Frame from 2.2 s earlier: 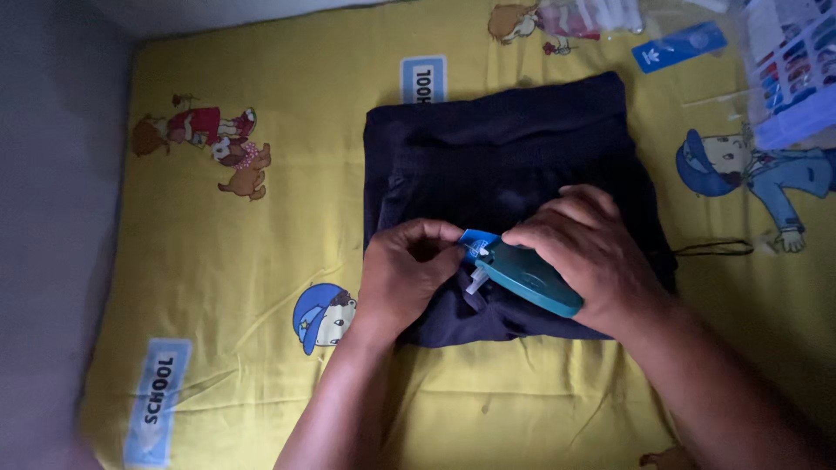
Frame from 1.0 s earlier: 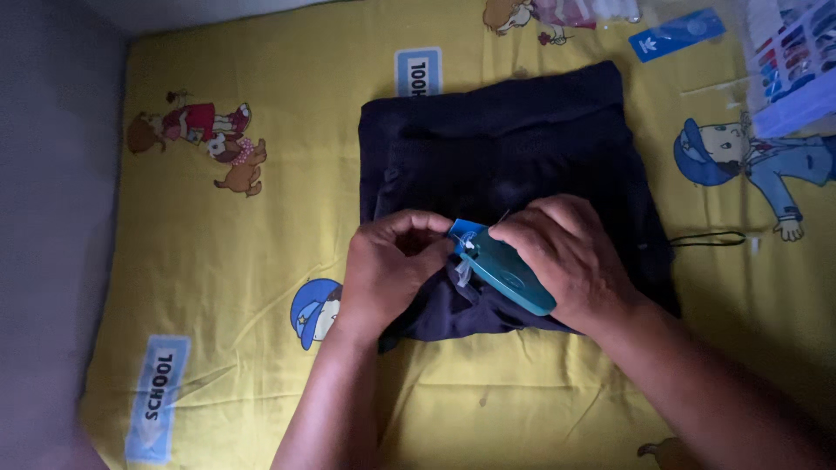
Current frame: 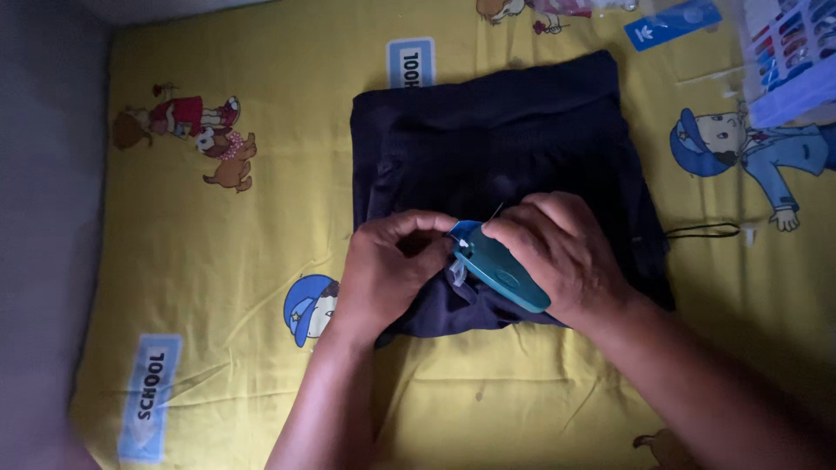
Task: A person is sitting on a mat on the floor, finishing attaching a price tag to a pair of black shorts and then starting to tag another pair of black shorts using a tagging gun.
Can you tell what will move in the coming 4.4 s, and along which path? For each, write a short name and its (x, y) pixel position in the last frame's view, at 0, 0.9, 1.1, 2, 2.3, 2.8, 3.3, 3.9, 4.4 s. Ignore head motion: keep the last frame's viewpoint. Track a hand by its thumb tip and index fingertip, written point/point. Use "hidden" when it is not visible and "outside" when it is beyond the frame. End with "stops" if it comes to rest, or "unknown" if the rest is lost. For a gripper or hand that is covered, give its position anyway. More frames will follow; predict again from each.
blue price tag: (464, 232) (467, 230) (468, 234) (468, 236) (475, 235) (478, 238) (485, 249) stops
teal tagging gun: (503, 270) (520, 269) (524, 267) (527, 265) (531, 267) (530, 264) (536, 265) (540, 262) (543, 251)
left hand: (453, 244)/(460, 219) (453, 242)/(447, 209) (463, 258)/(452, 206) (455, 254)/(441, 199) (455, 241)/(454, 222) (468, 242)/(464, 225) (480, 254)/(477, 240) stops
right hand: (509, 244)/(483, 225) (504, 250)/(496, 217) (500, 257)/(498, 221) (503, 257)/(497, 224) (513, 255)/(507, 223) (506, 259)/(504, 234) (503, 257)/(501, 243) stops

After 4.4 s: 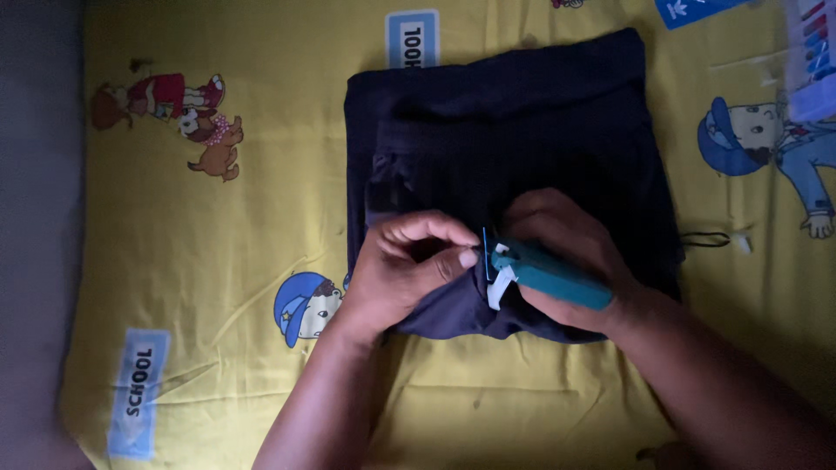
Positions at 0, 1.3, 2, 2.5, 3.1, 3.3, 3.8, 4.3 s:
folded black shorts: (509, 191) (502, 197) (509, 198) (514, 193) (440, 193) (335, 184) (199, 78) (210, 76)
blue price tag: (486, 252) (494, 252) (496, 237) (496, 237) (426, 222) (304, 212) (143, 93) (163, 90)
teal tagging gun: (553, 275) (537, 299) (760, 246) outside stops
left hand: (481, 259)/(476, 243) (496, 276)/(495, 238) (458, 228)/(453, 218) (396, 192)/(370, 179) (290, 172)/(292, 120) (169, 159)/(166, 111) (51, 49)/outside (110, 76)/(109, 49)
right hand: (513, 259)/(504, 246) (516, 253)/(523, 262) (732, 256)/(761, 189) (675, 187)/(713, 139) (547, 116)/(553, 84) (424, 104)/(428, 70) outside (216, 68)/(228, 47)

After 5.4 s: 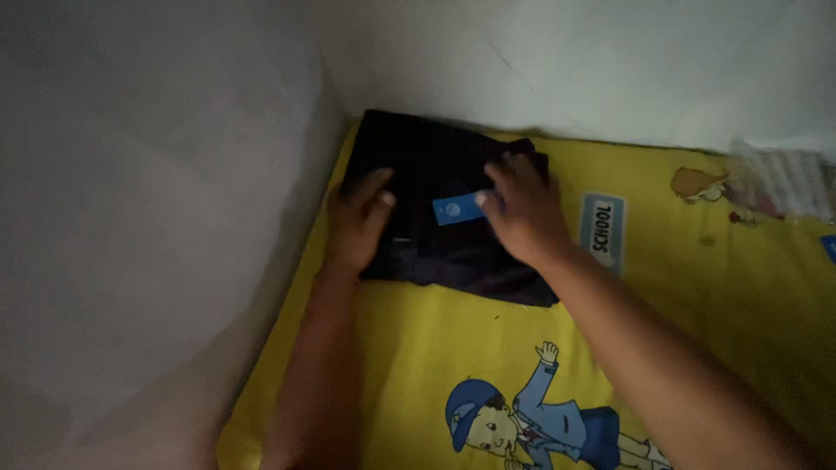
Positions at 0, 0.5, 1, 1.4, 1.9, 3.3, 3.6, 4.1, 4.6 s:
folded black shorts: (444, 209) (457, 216) (437, 214) (440, 212) (431, 197) (399, 182) stops
left hand: (388, 190)/(387, 170) (383, 148)/(372, 144) (445, 190)/(411, 152) (445, 203)/(405, 156) (438, 244)/(382, 194) outside outside outside outside
right hand: (485, 195)/(490, 167) (526, 148)/(532, 129) (454, 200)/(471, 150) (454, 210)/(474, 155) (467, 264)/(491, 197) outside outside outside outside

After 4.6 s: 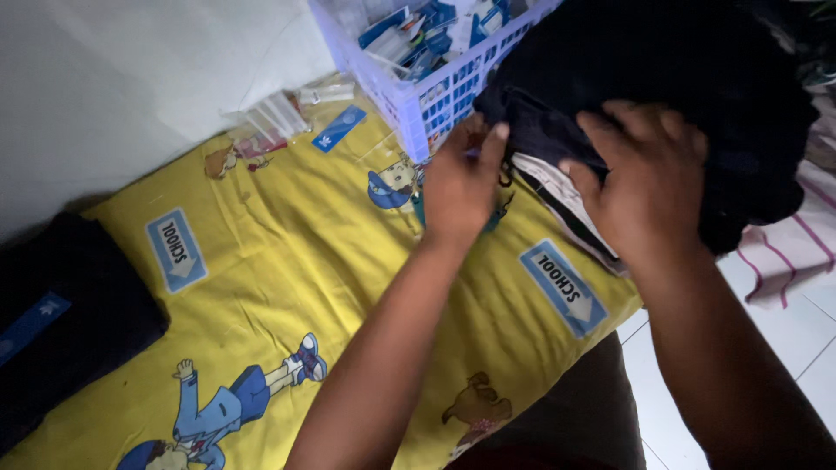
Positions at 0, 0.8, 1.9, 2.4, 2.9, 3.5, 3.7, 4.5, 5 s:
black shorts with red logo: (640, 104) (603, 153) (377, 332) (327, 310) (272, 293) stops
left hand: (500, 129)/(488, 122) (493, 183)/(502, 145) (293, 264)/(276, 264) (193, 261)/(184, 261) (249, 423)/(237, 371) (196, 382)/(204, 371) (183, 372)/(198, 359) (156, 357)/(183, 354) (178, 356)/(181, 343)
right hand: (563, 164)/(582, 119) (579, 283)/(580, 186) (454, 259)/(479, 228) (373, 223)/(382, 192) (402, 284)/(365, 289) (399, 244)/(388, 232) (386, 328)/(371, 270) (376, 307)/(363, 295) (324, 206)/(322, 196)

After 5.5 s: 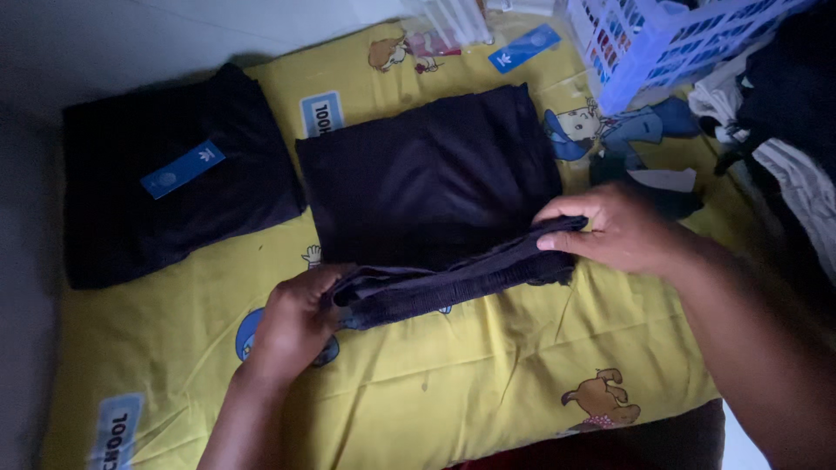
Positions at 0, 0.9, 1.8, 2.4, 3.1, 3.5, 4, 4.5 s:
black shorts with red logo: (434, 202) (428, 189) (422, 157) (417, 150) (414, 164) (423, 179) (417, 175) (440, 232)
left hand: (330, 305)/(361, 269) (342, 182)/(309, 157) (275, 130)/(244, 91) (285, 119)/(255, 80) (332, 277)/(314, 229) (310, 294)/(300, 251) (303, 295)/(301, 276) (213, 175)/(211, 152)
right hand: (543, 243)/(537, 227) (489, 133)/(499, 88) (547, 55)/(558, 11) (532, 43)/outside (540, 204)/(539, 169) (565, 213)/(575, 155) (575, 224)/(548, 210) (605, 81)/(621, 90)

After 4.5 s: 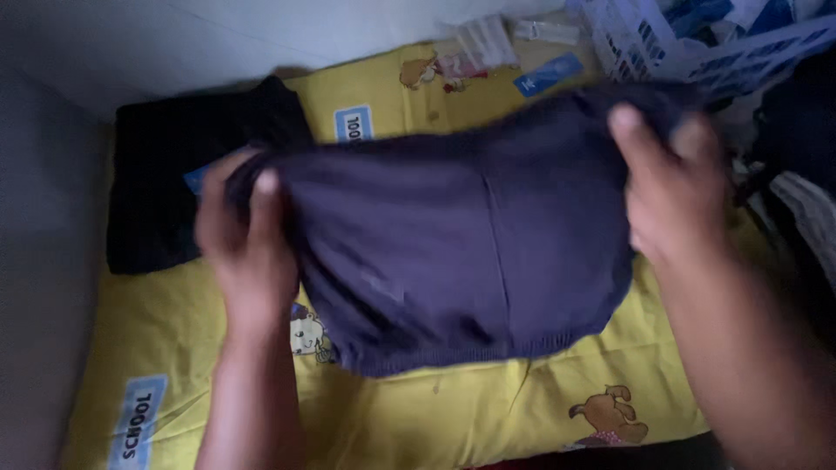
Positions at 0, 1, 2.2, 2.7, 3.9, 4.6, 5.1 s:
black shorts with red logo: (464, 242) (465, 213) (457, 210) (434, 241) (422, 252) (456, 252) (463, 247)
left hand: (264, 176)/(262, 155) (380, 141)/(370, 98) (400, 227)/(351, 205) (361, 271)/(293, 241) (405, 194)/(391, 172) (399, 264)/(391, 254) (381, 258)/(394, 212)
right hand: (627, 111)/(642, 119) (545, 213)/(578, 180) (470, 298)/(461, 268) (425, 390)/(413, 340) (510, 203)/(523, 193) (460, 186)/(493, 148) (487, 177)/(495, 127)

